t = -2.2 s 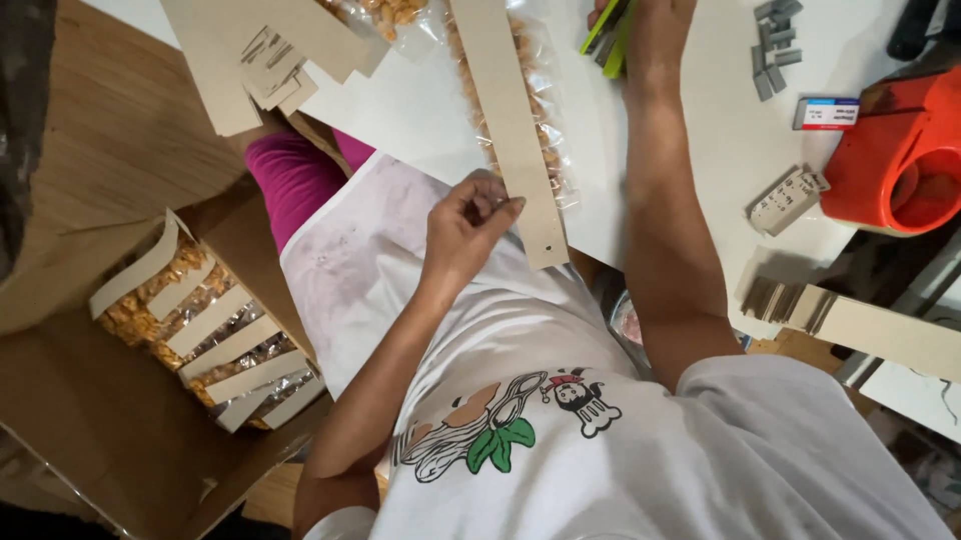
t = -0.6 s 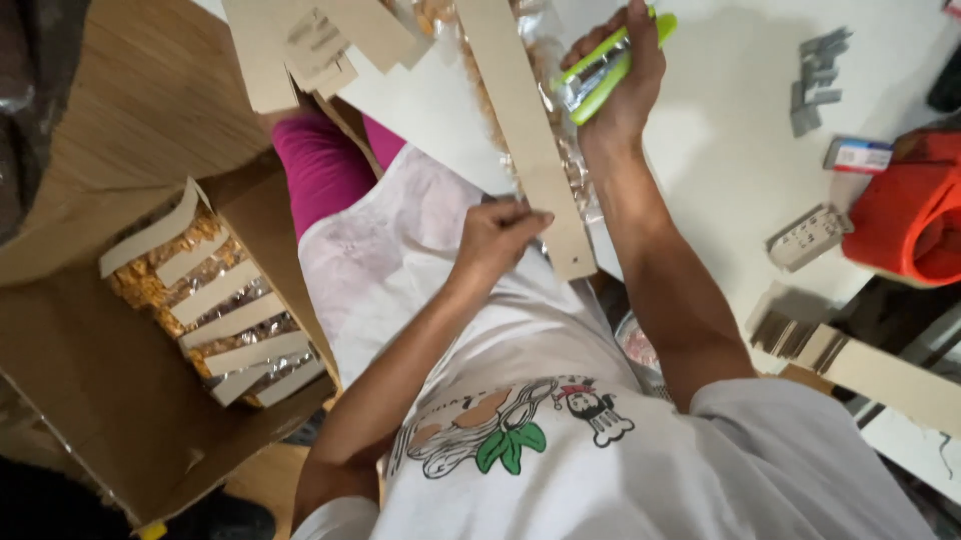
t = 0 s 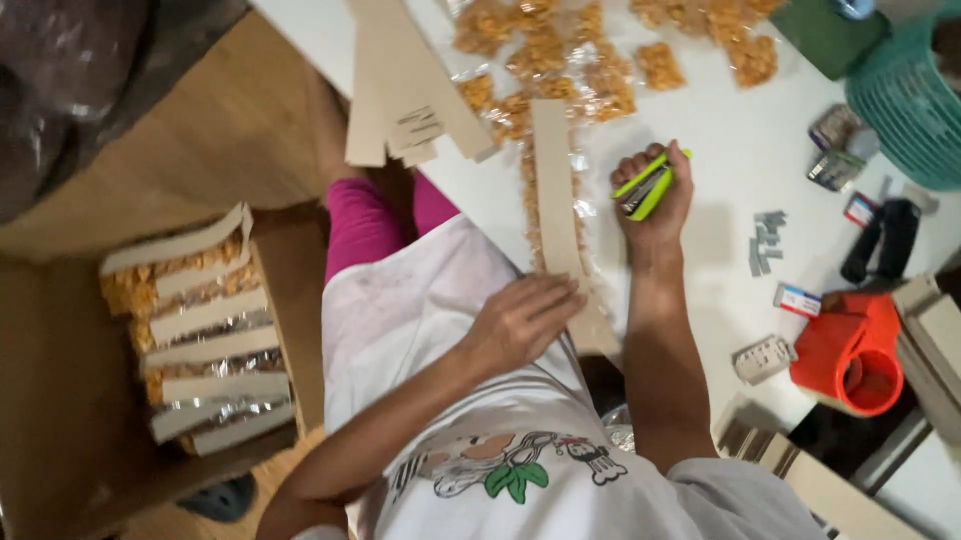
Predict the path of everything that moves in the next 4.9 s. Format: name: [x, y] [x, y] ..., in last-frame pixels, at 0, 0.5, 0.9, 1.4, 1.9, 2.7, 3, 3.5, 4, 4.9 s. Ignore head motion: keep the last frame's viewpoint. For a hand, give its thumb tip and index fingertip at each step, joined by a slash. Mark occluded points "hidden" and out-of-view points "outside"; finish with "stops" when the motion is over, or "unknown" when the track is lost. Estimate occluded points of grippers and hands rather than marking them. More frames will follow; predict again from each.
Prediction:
lime green stapler: [647, 185] [654, 182] [648, 184] [637, 186] [529, 164] [569, 151] [569, 150] [555, 122] [525, 106] [543, 135]
cardboard strip filled with snack packets: [559, 218] [198, 392] [166, 372] [208, 390] stops
labelled beige cardboard strip: hidden hidden hidden [416, 51] [405, 53] [470, 56] [469, 57] [544, 54] [460, 59] [442, 61]
small clear packet of orange snacks: [512, 117] [512, 117] [512, 117] [512, 117] [517, 127] [521, 202] [522, 200] [520, 192] [483, 174] hidden
small clear packet of orange snacks: [476, 91] [476, 91] [476, 91] [476, 91] [476, 91] [476, 91] [476, 91] [476, 91] [476, 91] [495, 188]
left hand: [571, 319]/[583, 304] outside/[10, 322] [243, 374]/[184, 336] [465, 101]/[465, 116] [435, 135]/[436, 127] [478, 137]/[480, 123] [494, 167]/[497, 168] [505, 172]/[513, 169] [484, 166]/[478, 157] [448, 168]/[466, 154]
right hand: [679, 145]/[654, 156] [678, 136]/[661, 148] [674, 138]/[656, 147] [644, 163]/[637, 150] [546, 170]/[538, 150] [521, 158]/[534, 141] [520, 156]/[536, 133] [572, 49]/[543, 66] [507, 57]/[502, 67] [503, 153]/[506, 125]

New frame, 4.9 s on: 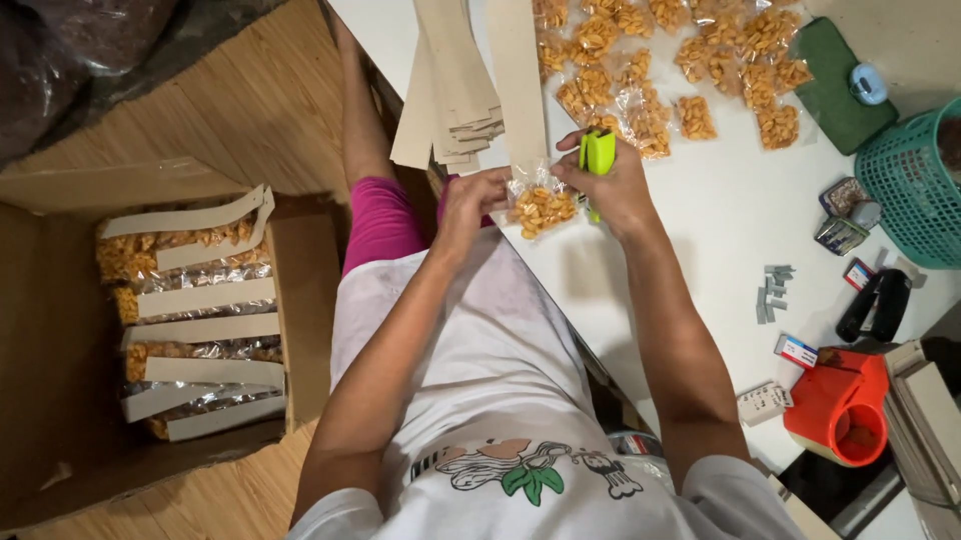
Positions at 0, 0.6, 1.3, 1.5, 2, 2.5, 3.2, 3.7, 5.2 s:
lime green stapler: [596, 165] [621, 143] [646, 102] [654, 133] [609, 148] [634, 135] [673, 123] [607, 179] [658, 177]
labelled beige cardboard strip: [518, 83] [579, 91] [527, 78] [503, 79] [550, 90] [581, 100] [533, 109] [539, 111] [548, 122]
small clear packet of orange snacks: [542, 207] [556, 217] [554, 222] [544, 213] [556, 238] [564, 241] [555, 247] hidden hidden
small clear packet of orange snacks: [605, 130] [605, 130] [605, 130] [604, 136] [561, 203] [577, 209] [556, 207] [557, 230] hidden
small clear packet of orange snacks: [649, 129] [649, 129] [649, 129] [649, 129] [649, 129] [640, 138] [632, 146] [553, 192] [558, 199]
left hand: [506, 182]/[522, 172] [548, 187]/[552, 184] [534, 183]/[524, 164] [518, 166]/[515, 156] [536, 173]/[546, 165] [563, 178]/[571, 182] [538, 172]/[522, 157] [525, 174]/[535, 164] [532, 165]/[537, 161]
right hand: [555, 176]/[562, 150] [654, 83]/[623, 112] [610, 103]/[636, 95] [627, 147]/[642, 132] [573, 165]/[580, 149] [667, 81]/[627, 106] [652, 121]/[680, 118] [568, 185]/[582, 181] [653, 185]/[670, 167]

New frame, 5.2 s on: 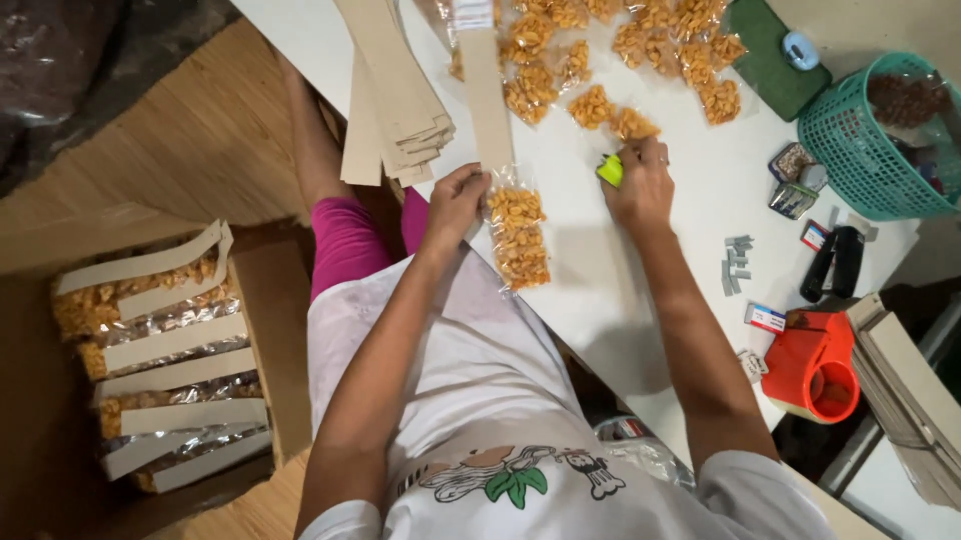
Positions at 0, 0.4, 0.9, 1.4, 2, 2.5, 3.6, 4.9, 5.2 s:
lime green stapler: [610, 171] [632, 165] [558, 142] [590, 131] [572, 126] [618, 183] [561, 128] [578, 147] [575, 147]
labelled beige cardboard strip: [493, 132] [486, 135] [501, 135] [530, 138] [533, 142] [495, 146] [532, 152] [501, 164] [513, 167]
small clear packet of orange snacks: [515, 206] [513, 211] [522, 237] hidden hidden hidden hidden hidden hidden
small clear packet of orange snacks: [632, 126] [632, 132] [520, 201] [535, 209] [538, 209] [519, 213] hidden hidden hidden
small clear packet of orange snacks: [590, 108] [590, 108] [590, 108] [590, 108] [590, 108] [580, 177] [536, 209] [515, 223] [531, 234]
small clear packet of orange snacks: [529, 93] [529, 93] [529, 93] [529, 93] [529, 93] [529, 93] hidden [536, 192] [523, 196]
left hand: [484, 177]/[488, 172] [483, 182]/[485, 177] [485, 184]/[491, 172] [517, 176]/[526, 193] [520, 175]/[527, 189] [489, 176]/[492, 170] [519, 177]/[534, 185] [493, 183]/[499, 165] [496, 194]/[508, 174]
right hand: [606, 179]/[620, 160] [622, 170]/[640, 151] [526, 159]/[528, 143] [616, 76]/[576, 107] [563, 78]/[558, 107] [602, 197]/[616, 165] [578, 69]/[544, 88] [540, 166]/[541, 136] [540, 163]/[540, 134]

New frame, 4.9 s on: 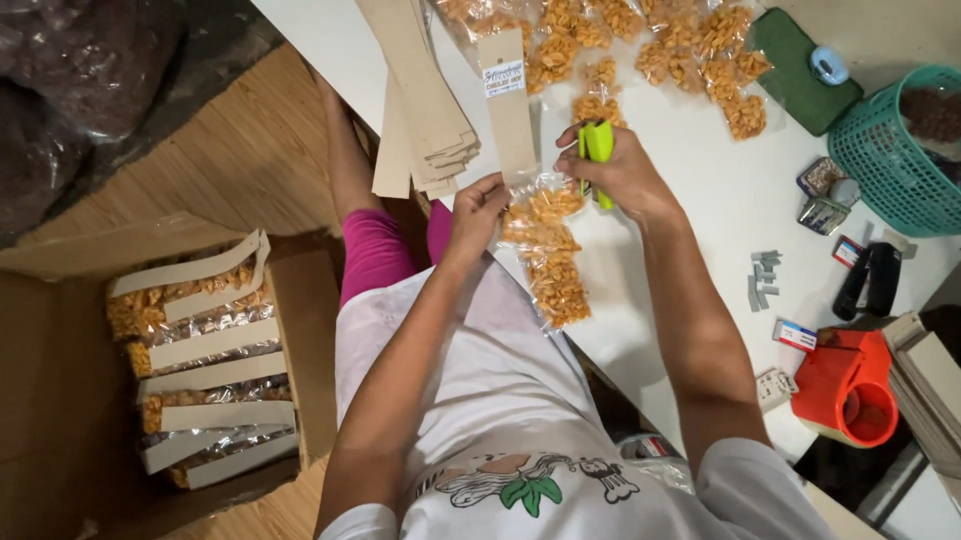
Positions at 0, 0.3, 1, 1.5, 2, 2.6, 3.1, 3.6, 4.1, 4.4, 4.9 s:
lime green stapler: [596, 156] [593, 156] [592, 136] [560, 132] [639, 139] [629, 135] [590, 127] [636, 140] [592, 178] [636, 118] [580, 117]
labelled beige cardboard strip: [521, 172] [532, 176] [558, 183] [540, 184] [529, 197] [556, 196] [564, 198] [543, 216] [552, 215] [572, 217] [563, 215]
small clear packet of orange snacks: [533, 229] [549, 241] hidden hidden hidden hidden hidden hidden hidden hidden hidden
small clear packet of orange snacks: [554, 199] [542, 204] [560, 213] [546, 212] [535, 214] hidden hidden hidden hidden hidden hidden
small clear packet of orange snacks: [596, 108] [596, 108] [596, 108] [596, 108] [582, 148] [562, 193] [572, 196] [541, 202] hidden hidden hidden
small clear packet of orange snacks: hidden hidden hidden hidden hidden hidden hidden [608, 174] [545, 199] [570, 195] [557, 198]
left hand: [513, 191]/[520, 174] [515, 201]/[528, 182] [542, 178]/[548, 195] [524, 176]/[533, 194] [507, 179]/[510, 172] [535, 169]/[534, 196] [549, 174]/[562, 180] [506, 171]/[507, 169] [526, 161]/[533, 169] [555, 161]/[557, 183] [543, 167]/[557, 171]
right hand: [558, 174]/[560, 146] [558, 172]/[559, 144] [603, 76]/[567, 95] [563, 77]/[543, 100] [602, 154]/[604, 142] [641, 83]/[614, 109] [599, 68]/[584, 113] [611, 165]/[624, 154] [555, 185]/[561, 178] [661, 66]/[632, 80] [580, 59]/[565, 82]

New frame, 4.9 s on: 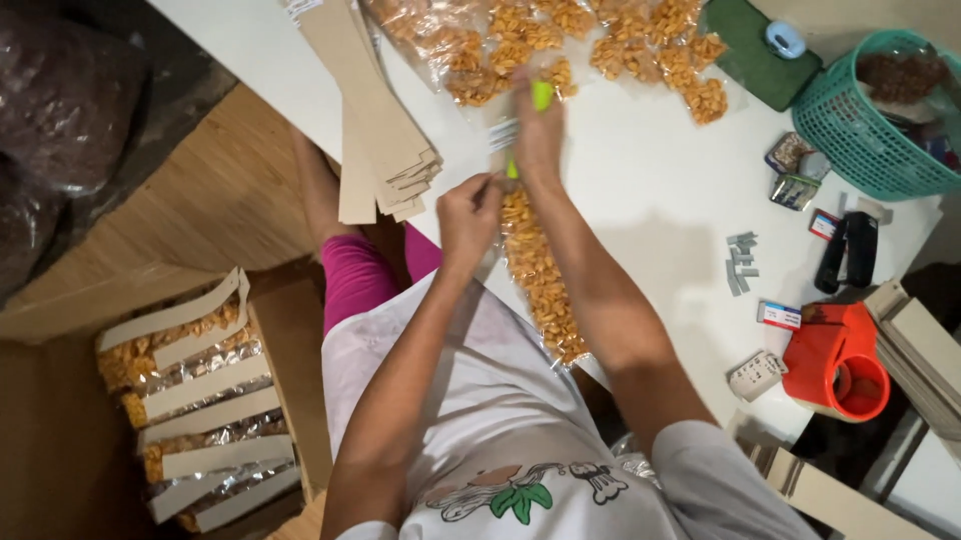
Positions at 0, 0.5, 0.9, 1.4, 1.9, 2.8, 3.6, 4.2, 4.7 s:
lime green stapler: [529, 127] [607, 70] [563, 150] [565, 144] [550, 132] [684, 241] [476, 7] [503, 83] [635, 202]
labelled beige cardboard strip: [522, 228] [533, 245] [539, 241] [542, 244] [548, 248] [162, 421] [192, 418] stops
labelled beige cardboard strip: hidden hidden hidden hidden hidden hidden [353, 65] [340, 73] [378, 112]
small clear packet of orange snacks: [559, 78] [550, 98] [519, 216] [521, 206] [531, 217] hidden hidden hidden hidden
left hand: [499, 182]/[514, 183] [479, 188]/[481, 187] [489, 189]/[496, 175] [497, 180]/[506, 181] [515, 188]/[529, 188] [176, 462]/[151, 439] [391, 140]/[376, 159] [360, 151]/[355, 150] [417, 190]/[418, 190]
right hand: [519, 72]/[509, 94] [581, 87]/[585, 78] [522, 180]/[523, 147] [530, 155]/[536, 132] [552, 76]/[544, 119] [688, 192]/[676, 213] [463, 15]/outside [499, 102]/[473, 55] [607, 212]/[618, 180]

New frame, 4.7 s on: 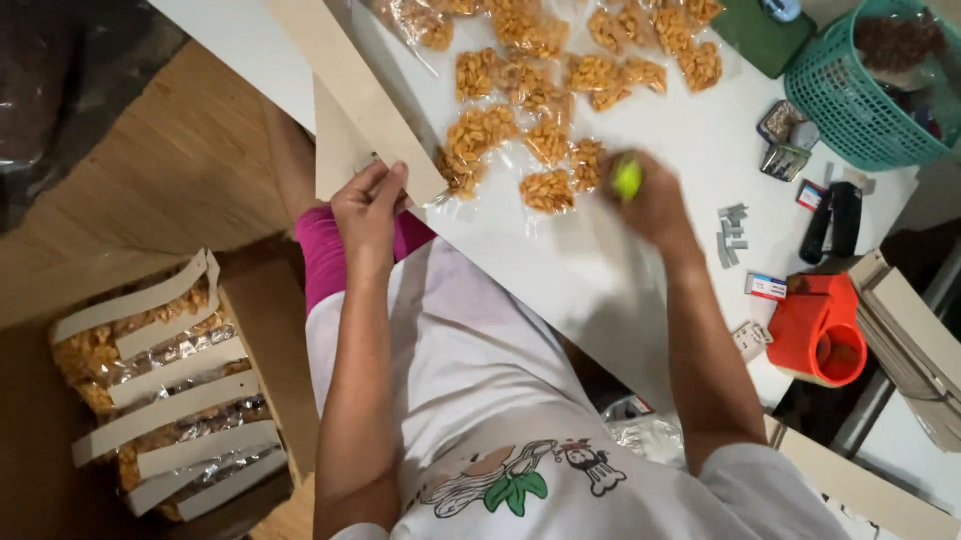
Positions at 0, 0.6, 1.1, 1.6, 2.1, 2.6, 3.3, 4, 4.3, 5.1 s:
lime green stapler: [626, 180] [566, 189] [567, 177] [557, 147] [518, 149] [482, 285] [518, 172] [509, 168] [518, 165] [630, 185]
labelled beige cardboard strip: [353, 83] [450, 85] [469, 81] [514, 69] [473, 85] [215, 123] [406, 102] [486, 104] [480, 102] [450, 100]
small clear packet of orange snacks: [547, 191] [513, 239] [521, 226] [520, 215] [493, 216] [361, 206] hidden hidden hidden hidden
small clear packet of orange snacks: hidden hidden [447, 170] [447, 170] [447, 170] [468, 210] [473, 240] [492, 247] [500, 240] [509, 249]
small clear packet of orange snacks: hidden [625, 180] [625, 180] [625, 180] [625, 180] [625, 180] [625, 180] [625, 180] [625, 180] [557, 208]
left hand: [400, 169]/[400, 169] [463, 170]/[460, 159] [497, 194]/[495, 186] [506, 198]/[503, 187] [475, 211]/[477, 200] [320, 200]/[309, 184] [444, 222]/[454, 216] [476, 223]/[483, 213] [482, 221]/[488, 214] [471, 209]/[472, 197]
right hand: [597, 191]/[609, 158] [517, 211]/[525, 191] [519, 190]/[531, 160] [571, 82]/[537, 119] [507, 91]/[500, 109] [488, 275]/[472, 249] [476, 200]/[483, 170] [505, 104]/[491, 106] [512, 110]/[498, 134] [595, 208]/[595, 182]

